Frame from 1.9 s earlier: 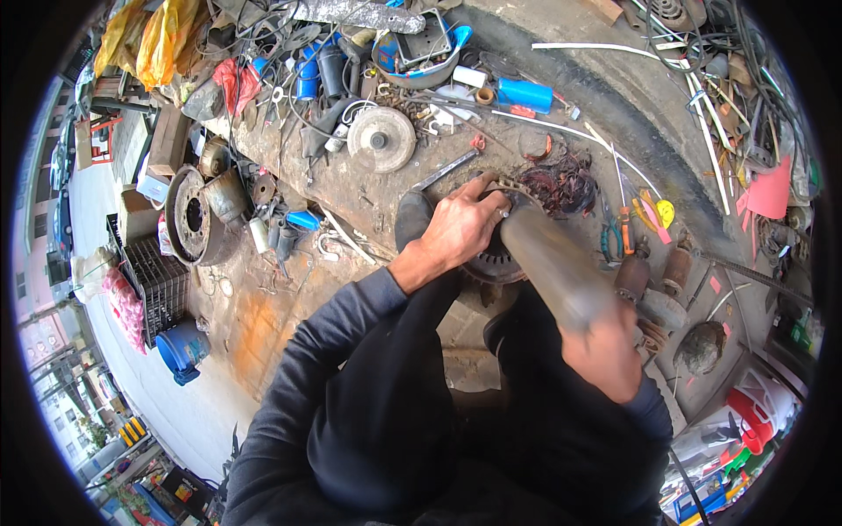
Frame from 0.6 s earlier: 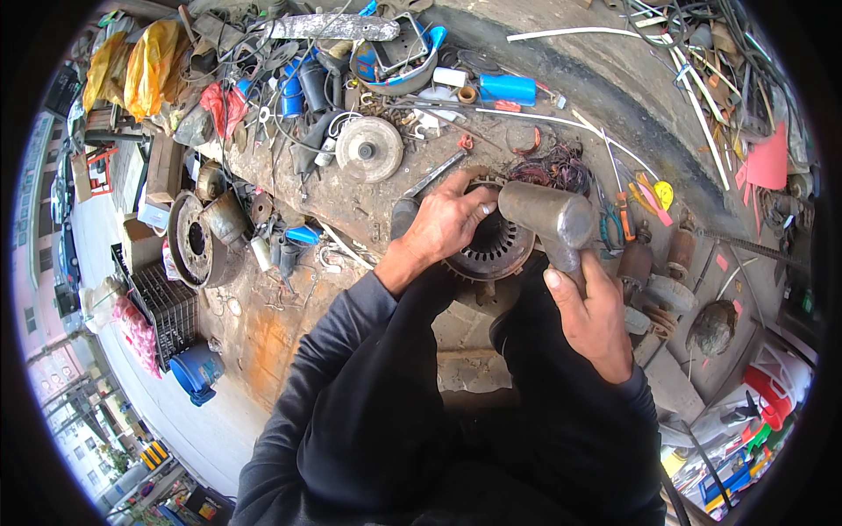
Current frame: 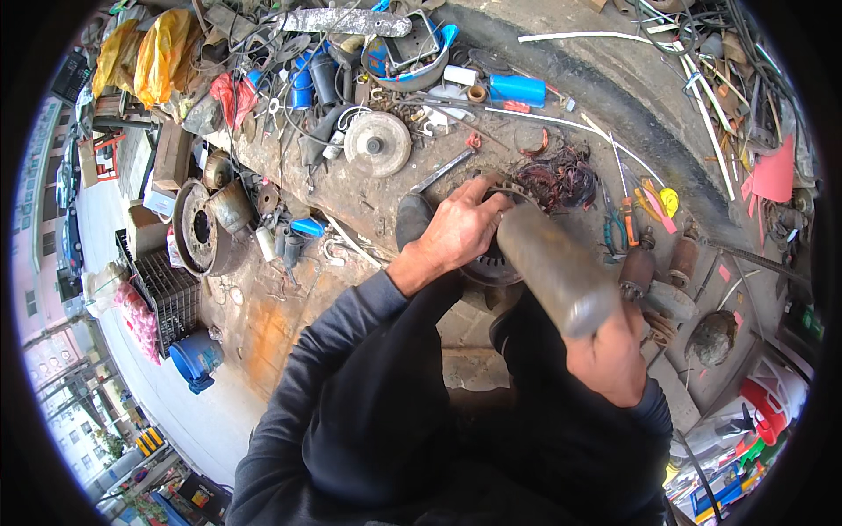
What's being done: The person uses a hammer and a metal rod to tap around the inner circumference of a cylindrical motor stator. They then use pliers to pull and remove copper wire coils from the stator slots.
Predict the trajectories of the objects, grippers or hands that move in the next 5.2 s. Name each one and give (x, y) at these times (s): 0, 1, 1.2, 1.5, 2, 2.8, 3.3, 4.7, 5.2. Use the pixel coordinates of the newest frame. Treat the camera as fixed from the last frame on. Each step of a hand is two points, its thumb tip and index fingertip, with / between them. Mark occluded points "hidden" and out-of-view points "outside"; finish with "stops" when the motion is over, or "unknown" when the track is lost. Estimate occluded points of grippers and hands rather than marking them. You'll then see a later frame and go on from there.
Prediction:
steel hammer with cylindrical head: (556, 268) (580, 209) (571, 216) (555, 281) (539, 290) (571, 219) (613, 192) (628, 179) (561, 203)
thin metal rod: hidden (461, 192) (491, 207) (498, 214) (498, 218) (498, 225) (494, 217) hidden hidden
finned cylindrical motor stator: (495, 238) (495, 238) (495, 238) (495, 238) (495, 238) (495, 238) (497, 244) (506, 225) (512, 235)
left hand: (498, 218)/(507, 203) (489, 200)/(493, 194) (492, 201)/(501, 188) (493, 218)/(508, 202) (489, 227)/(506, 210) (503, 230)/(505, 217) (500, 219)/(497, 210) (506, 200)/(511, 191) (513, 205)/(521, 189)
right hand: (556, 303)/(575, 281) (569, 269)/(579, 275) (561, 273)/(575, 269) (551, 312)/(570, 292) (545, 303)/(569, 288) (563, 277)/(578, 266) (582, 217)/(577, 227) (588, 204)/(598, 202) (571, 258)/(595, 258)

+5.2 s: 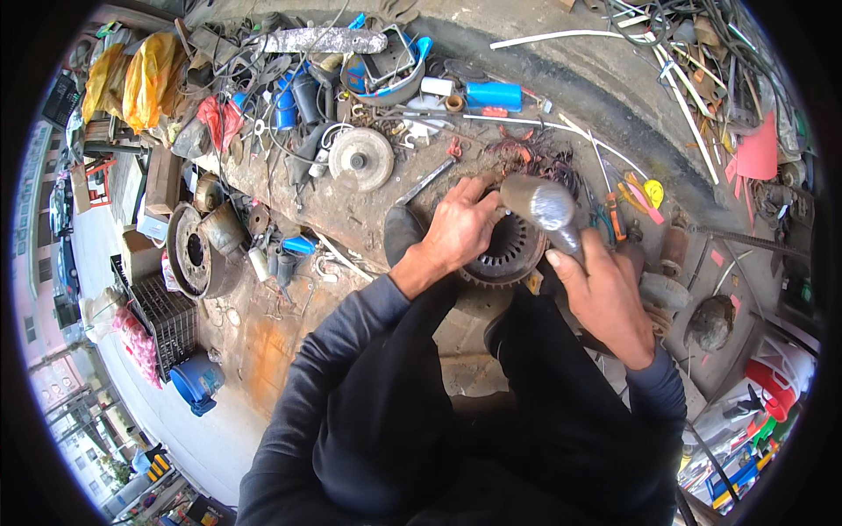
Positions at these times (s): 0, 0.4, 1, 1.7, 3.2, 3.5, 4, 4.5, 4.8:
steel hammer with cylindrical head: (539, 203) (532, 206) (580, 192) (586, 203) (588, 212) (586, 237) (558, 253) (588, 206) (593, 207)
thin metal rod: hidden hidden (463, 186) (504, 209) (505, 206) (506, 207) (508, 210) (510, 212) (497, 206)
left hand: (496, 210)/(502, 193) (494, 214)/(505, 194) (488, 193)/(487, 190) (503, 205)/(507, 197) (511, 210)/(512, 204) (517, 218)/(525, 202) (499, 228)/(515, 205) (510, 217)/(511, 209) (511, 214)/(512, 212)
right hand: (553, 256)/(578, 254) (547, 258)/(572, 254) (570, 248)/(576, 255) (575, 253)/(580, 264) (578, 266)/(585, 261) (576, 293)/(588, 271) (548, 301)/(577, 289) (573, 262)/(575, 271) (578, 259)/(579, 271)

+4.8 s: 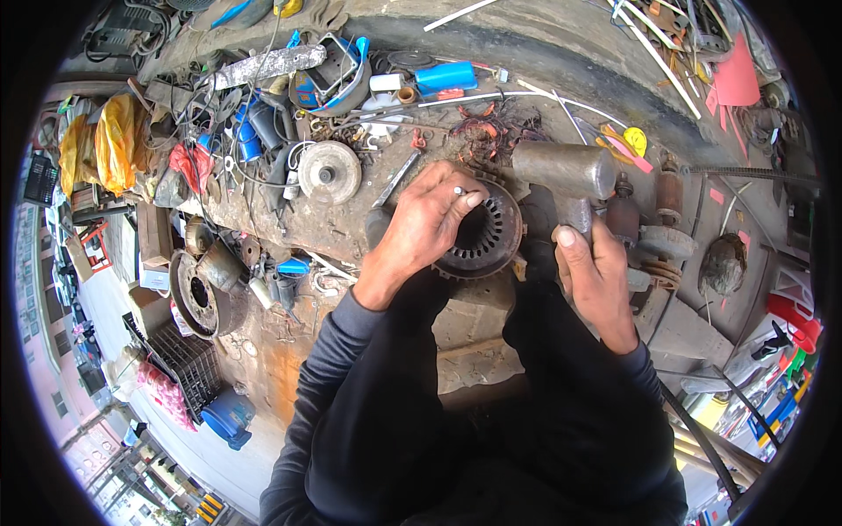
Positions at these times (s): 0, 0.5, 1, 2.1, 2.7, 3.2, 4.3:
steel hammer with cylindrical head: (564, 171) (557, 197) (541, 233) (568, 201) (538, 236) (541, 272) (566, 206)
thin metal rod: (462, 192) (501, 202) (489, 224) (458, 209) hidden hidden (463, 215)
left hand: (478, 197)/(479, 195) (496, 208)/(498, 196) (483, 226)/(483, 214) (481, 214)/(490, 203) (486, 220)/(495, 205) stops
right hand: (558, 230)/(564, 242) (560, 262)/(570, 240) (551, 279)/(580, 267) (564, 257)/(574, 252) (548, 295)/(570, 273) (546, 301)/(568, 276) (568, 259)/(571, 260)

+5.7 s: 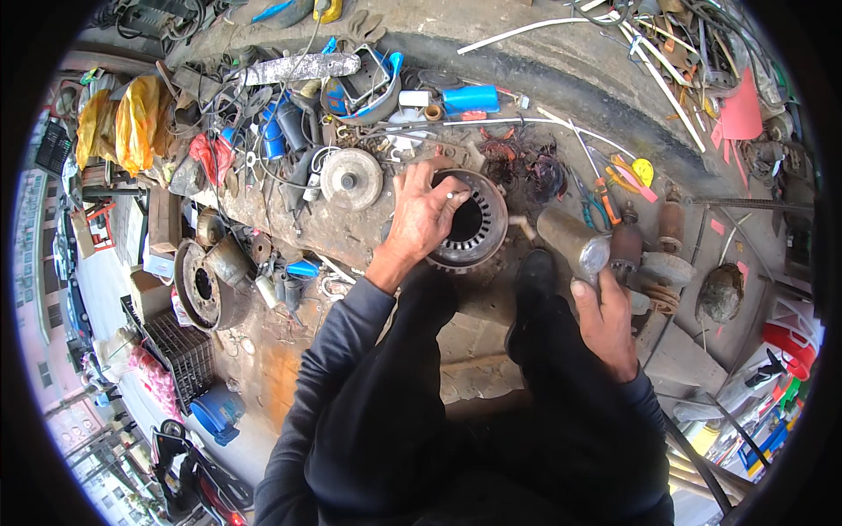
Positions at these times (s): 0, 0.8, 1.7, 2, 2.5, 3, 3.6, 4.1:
steel hammer with cylindrical head: (574, 241) (551, 219) (529, 171) (561, 176) (560, 181) (516, 188) (560, 177) (539, 201)
thin metal rod: (453, 195) (441, 155) (480, 188) (480, 165) (479, 165) (479, 164) (479, 163) hidden
left hand: (466, 199)/(464, 189) (464, 168)/(463, 165) (478, 191)/(479, 176) (479, 178)/(479, 171) (482, 183)/(483, 174) (477, 188)/(490, 170) (486, 182)/(490, 175) (485, 192)/(502, 171)
right hand: (575, 280)/(584, 277) (554, 264)/(562, 272) (541, 222)/(559, 220) (561, 228)/(568, 233) (564, 232)/(568, 239) (534, 236)/(557, 235) (565, 233)/(572, 236) (546, 243)/(567, 230)

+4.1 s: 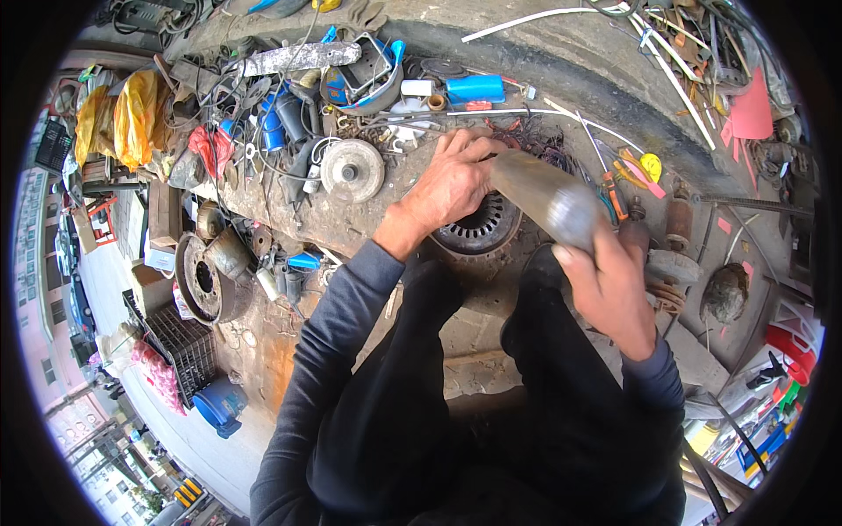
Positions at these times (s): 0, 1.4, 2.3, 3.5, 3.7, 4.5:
steel hammer with cylindrical head: (547, 197) (572, 186) (588, 193) (559, 215) (597, 176) (604, 166)
thin metal rod: hidden (517, 202) hidden hidden (482, 187) (382, 122)
left hand: (490, 185)/(507, 163) (504, 203)/(513, 193) (505, 210)/(516, 197) (496, 218)/(512, 205) (493, 199)/(502, 194) (388, 128)/(379, 129)
right hand: (554, 241)/(576, 228) (578, 248)/(585, 236) (591, 246)/(599, 226) (569, 263)/(583, 261) (594, 223)/(587, 242) (597, 186)/(618, 176)

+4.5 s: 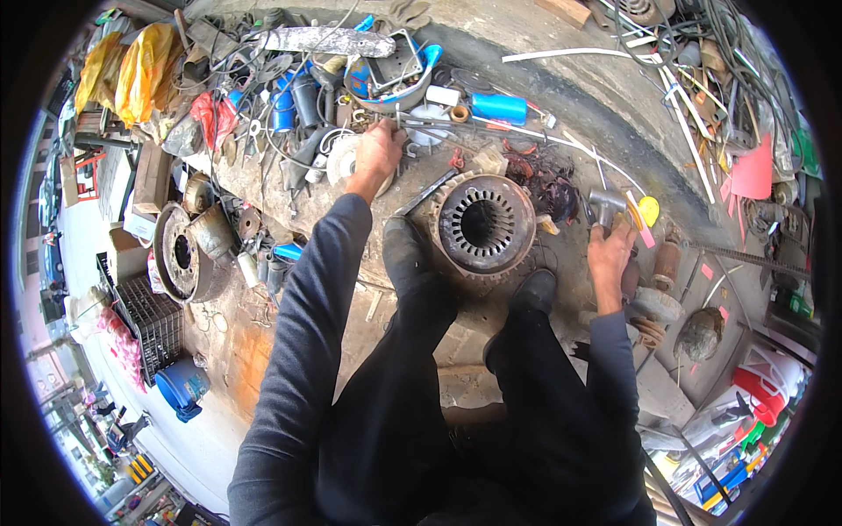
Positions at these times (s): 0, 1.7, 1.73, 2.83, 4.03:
thin metal rod: (399, 122) (407, 154) stops
finned cylindrical motor stator: (483, 225) (500, 258) (500, 259) (447, 236) (478, 245)
left hand: (403, 130)/(394, 129) (492, 260)/(461, 258) (486, 259)/(461, 259) (393, 235)/(404, 222) (459, 260)/(457, 243)
right hand: (598, 220)/(618, 214) (535, 241)/(541, 217) (535, 241)/(540, 216) (508, 249)/(510, 230) (540, 270)/(553, 253)

